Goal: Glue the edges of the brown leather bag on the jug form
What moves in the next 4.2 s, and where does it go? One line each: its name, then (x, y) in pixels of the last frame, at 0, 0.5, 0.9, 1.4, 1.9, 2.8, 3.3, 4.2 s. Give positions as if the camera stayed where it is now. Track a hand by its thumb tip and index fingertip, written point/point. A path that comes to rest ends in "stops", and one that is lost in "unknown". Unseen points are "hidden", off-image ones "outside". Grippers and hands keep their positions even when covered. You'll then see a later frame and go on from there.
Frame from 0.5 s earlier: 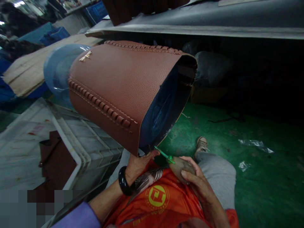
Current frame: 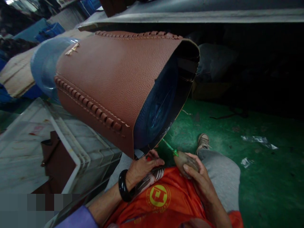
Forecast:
brown leather bag: hidden (131, 92) (120, 92) (123, 98) (123, 102) (111, 94) (105, 97) (108, 96)
glue bottle with green nozzle: (186, 164) (195, 166) (205, 169) (213, 139) (212, 129) (204, 146) (204, 146) (209, 148)
right hand: (186, 167)/(186, 156) (199, 168)/(198, 156) (208, 171)/(207, 158) (211, 142)/(211, 132) (208, 132)/(210, 123) (202, 148)/(201, 142) (201, 148)/(201, 142) (206, 149)/(207, 143)

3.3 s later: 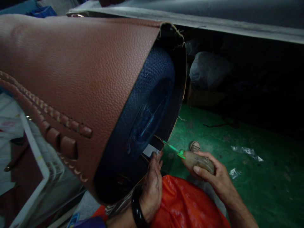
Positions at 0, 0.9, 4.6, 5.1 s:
brown leather bag: (88, 98) (92, 98) (105, 98) (111, 95)
glue bottle with green nozzle: (197, 163) (202, 165) (181, 180) (195, 173)
left hand: (156, 160)/(157, 152) (156, 155)/(161, 152) (157, 171)/(159, 154) (159, 170)/(160, 154)
right hand: (194, 166)/(194, 157) (199, 167)/(200, 158) (182, 179)/(184, 171) (189, 176)/(194, 166)

